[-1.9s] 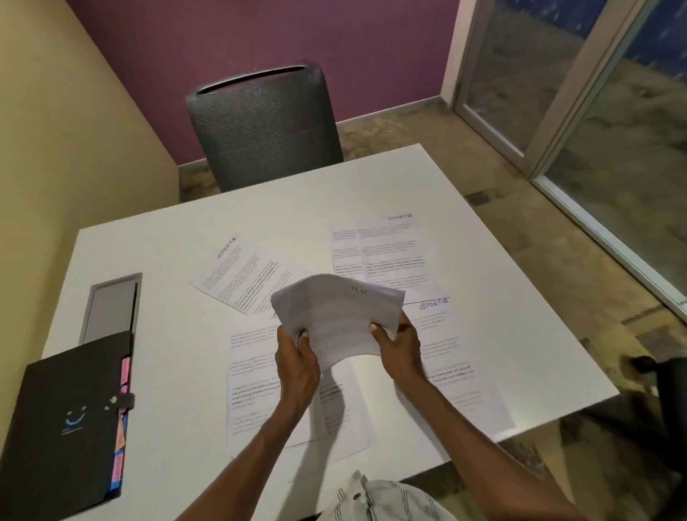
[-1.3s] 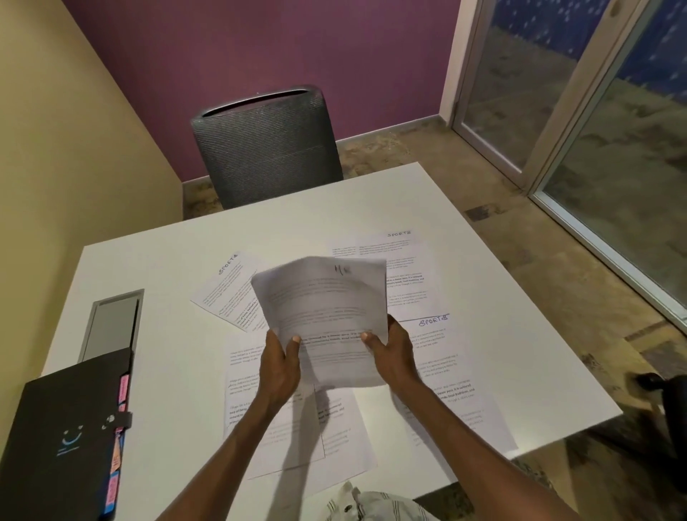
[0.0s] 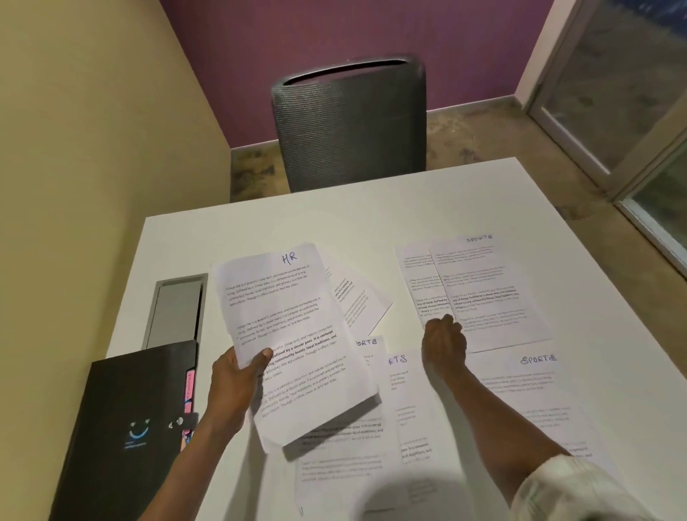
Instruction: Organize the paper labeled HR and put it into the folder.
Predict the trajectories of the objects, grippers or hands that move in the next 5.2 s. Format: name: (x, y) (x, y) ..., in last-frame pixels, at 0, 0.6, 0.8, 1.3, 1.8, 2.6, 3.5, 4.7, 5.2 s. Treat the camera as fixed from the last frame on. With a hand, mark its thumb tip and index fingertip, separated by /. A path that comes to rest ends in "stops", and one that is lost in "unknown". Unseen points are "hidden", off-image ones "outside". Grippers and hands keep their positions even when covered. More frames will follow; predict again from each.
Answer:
stack of papers labeled HR: (295, 342) (281, 344) (267, 354) (262, 363) (289, 363) (302, 386) (389, 379) (464, 377) (460, 390)
sheet labeled HR: (427, 295) (424, 343) (438, 346) (425, 385) (429, 395) (431, 388) (497, 459) hidden hidden
left hand: (270, 351)/(265, 339) (257, 358)/(253, 343) (244, 368)/(236, 349) (239, 379)/(229, 359) (268, 376)/(260, 355) (273, 397)/(267, 382) (377, 384)/(373, 380) (439, 390)/(420, 369) (441, 404)/(419, 382)
right hand: (432, 356)/(432, 351) (446, 312)/(444, 313) (451, 296)/(451, 297) (383, 392)/(388, 390) (436, 402)/(441, 393) (444, 378)/(463, 364) (473, 368)/(473, 364) (501, 388)/(512, 362) (497, 396)/(503, 377)

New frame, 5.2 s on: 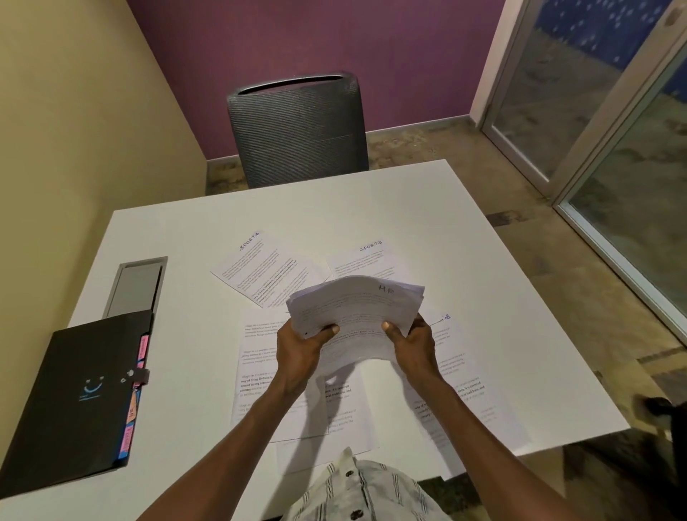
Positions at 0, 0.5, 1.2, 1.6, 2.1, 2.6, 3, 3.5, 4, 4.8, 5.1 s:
stack of papers labeled HR: (355, 320) (354, 334) (350, 332) (343, 314) (319, 285) (244, 303) (230, 322) (210, 328) (172, 321) (177, 317) (168, 320)
black expanding folder with smiley face: (84, 397) (84, 397) (84, 397) (84, 397) (84, 397) (84, 397) (78, 398) (76, 399) (56, 396) stops
left hand: (337, 329)/(322, 314) (340, 335)/(323, 317) (333, 340)/(322, 328) (324, 317)/(320, 305) (287, 345)/(290, 324) (181, 348)/(203, 352) (113, 403)/(104, 406) (116, 404)/(93, 392) (81, 384)/(50, 383) (87, 389)/(51, 390) (68, 399)/(49, 392)
right hand: (385, 324)/(393, 312) (383, 338)/(390, 323) (379, 345)/(385, 332) (371, 310)/(385, 292) (348, 291)/(357, 272) (272, 308)/(284, 287) (252, 327)/(267, 310) (234, 331)/(249, 313) (199, 324)/(210, 307) (203, 321)/(217, 302) (194, 322)/(207, 304)

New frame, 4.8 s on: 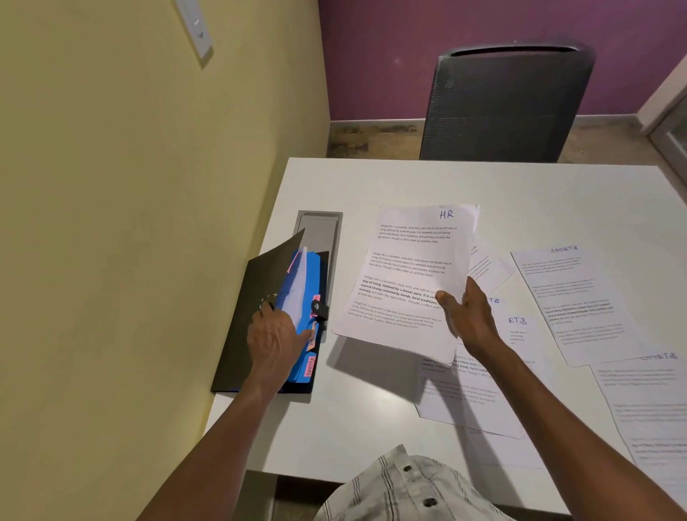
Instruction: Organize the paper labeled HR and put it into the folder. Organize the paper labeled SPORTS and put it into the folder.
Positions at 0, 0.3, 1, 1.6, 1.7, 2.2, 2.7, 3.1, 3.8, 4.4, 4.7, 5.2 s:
stack of papers labeled HR: (408, 281) (402, 282) (323, 290) (291, 300) (287, 301) (275, 303) (275, 306) (279, 307) hidden hidden hidden hidden
black expanding folder with smiley face: (268, 320) (268, 320) (261, 317) (254, 316) (254, 316) (264, 314) (263, 315) (267, 317) (274, 325) stops
left hand: (313, 325)/(280, 316) (296, 329)/(280, 318) (275, 321)/(270, 335) (261, 322)/(259, 338) (261, 322)/(260, 336) (253, 322)/(257, 334) (255, 321)/(260, 328) (265, 321)/(264, 328) (299, 331)/(291, 333) (302, 319)/(301, 330) (350, 314)/(352, 317) (430, 332)/(433, 336)
right hand: (442, 293)/(451, 276) (436, 292)/(443, 276) (351, 291)/(351, 285) (299, 297)/(307, 287) (289, 295)/(301, 286) (274, 286)/(274, 307) (274, 312)/(282, 306) (277, 312)/(287, 309) (319, 317)/(328, 318) (377, 313)/(366, 317) (420, 315)/(413, 319) (543, 357)/(534, 350)

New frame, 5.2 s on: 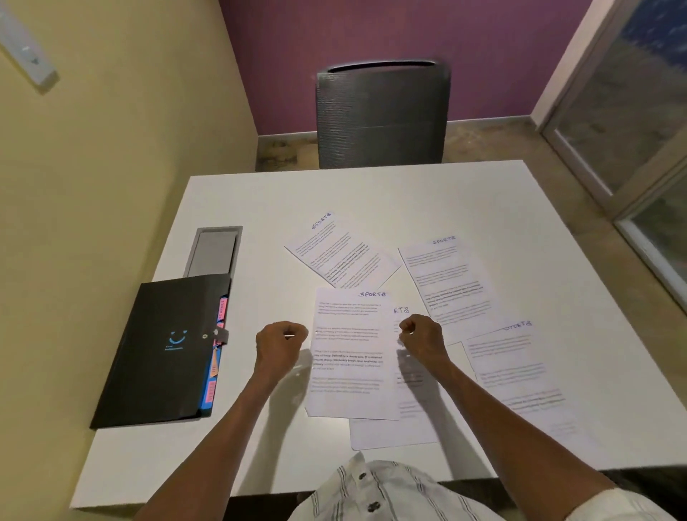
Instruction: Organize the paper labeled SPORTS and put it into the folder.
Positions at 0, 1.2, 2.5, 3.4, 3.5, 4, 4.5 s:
sheet labeled SPORTS: (352, 352) (360, 332) (407, 326) (423, 303) (427, 298) (413, 292) (404, 302)
sheet labeled SPORTS: (526, 389) (526, 389) (521, 397) (597, 308) (589, 303) (523, 295) (470, 308)
left hand: (302, 332)/(306, 335) (325, 342)/(305, 334) (390, 317)/(390, 313) (407, 294)/(416, 288) (409, 292)/(420, 286) (416, 279)/(423, 278) (410, 268)/(436, 285)
right hand: (410, 340)/(403, 335) (397, 345)/(399, 344) (524, 372)/(566, 370) (636, 284)/(634, 287) (631, 267)/(633, 268) (569, 260)/(564, 266) (508, 282)/(507, 270)

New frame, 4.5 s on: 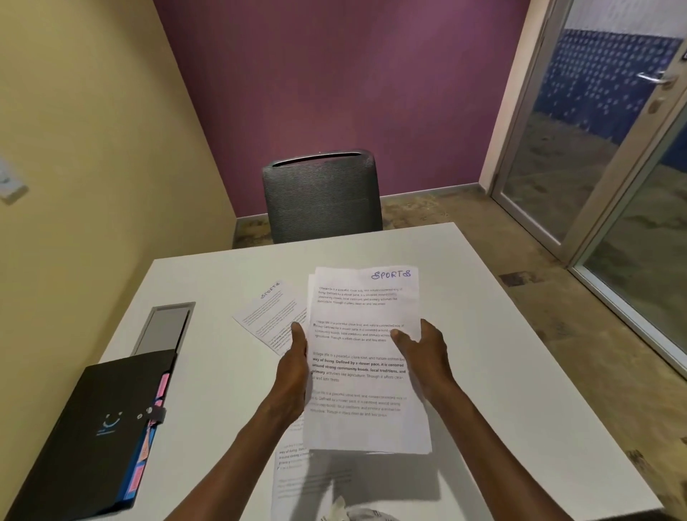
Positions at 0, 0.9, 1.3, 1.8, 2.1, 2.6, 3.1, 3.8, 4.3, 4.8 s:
sheet labeled SPORTS: (367, 360) (350, 359) (349, 353) (346, 327) (334, 323) (324, 325) (305, 333) (293, 335) hidden hidden
sheet labeled SPORTS: (406, 342) (406, 342) (406, 342) (406, 342) (398, 348) (395, 350) (394, 306) (356, 290) (348, 335) (391, 315)
left hand: (303, 327)/(331, 340) (311, 367)/(318, 364) (322, 351)/(320, 342) (321, 333)/(322, 328) (308, 335)/(307, 329) (297, 335)/(297, 332) (282, 343)/(282, 339) (296, 332)/(299, 328) (299, 314)/(323, 324) (351, 326)/(354, 324)
right hand: (397, 332)/(399, 320) (389, 371)/(392, 361) (383, 350)/(380, 344) (380, 321)/(382, 325) (411, 335)/(432, 330) (415, 339)/(423, 334) (421, 307)/(426, 307) (392, 293)/(392, 290) (381, 329)/(381, 318) (429, 322)/(430, 310)

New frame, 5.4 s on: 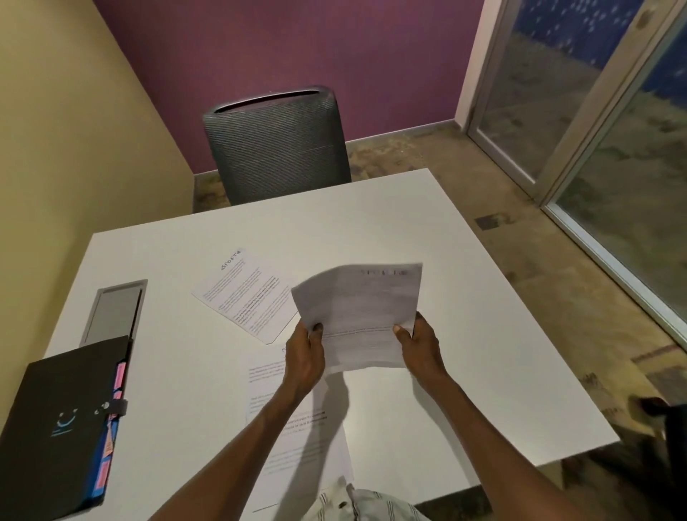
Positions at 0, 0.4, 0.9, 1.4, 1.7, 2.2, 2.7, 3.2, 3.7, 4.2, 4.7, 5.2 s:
sheet labeled SPORTS: (360, 317) (306, 321) (219, 361) (163, 381) (143, 385) (133, 371) (154, 366) (134, 337) hidden hidden hidden hidden
sheet labeled SPORTS: (298, 430) (298, 430) (298, 430) (287, 422) (279, 418) (271, 358) (264, 342) (235, 352) (227, 341) (210, 325) (227, 347) (209, 321)
left hand: (318, 325)/(324, 332) (281, 321)/(276, 308) (198, 359)/(201, 347) (145, 376)/(150, 362) (125, 379)/(130, 366) (115, 368)/(120, 357) (144, 355)/(146, 347) (189, 348)/(190, 349) (163, 319)/(199, 333) (174, 341)/(175, 337) (195, 365)/(197, 361) (181, 324)/(188, 315)
right hand: (398, 328)/(398, 316) (347, 314)/(345, 303) (312, 384)/(332, 374) (308, 428)/(334, 405) (320, 418)/(323, 412) (314, 359)/(313, 354) (307, 341)/(309, 329) (279, 339)/(289, 325) (272, 331)/(278, 318) (257, 331)/(258, 315) (270, 354)/(269, 341) (254, 318)/(252, 308)

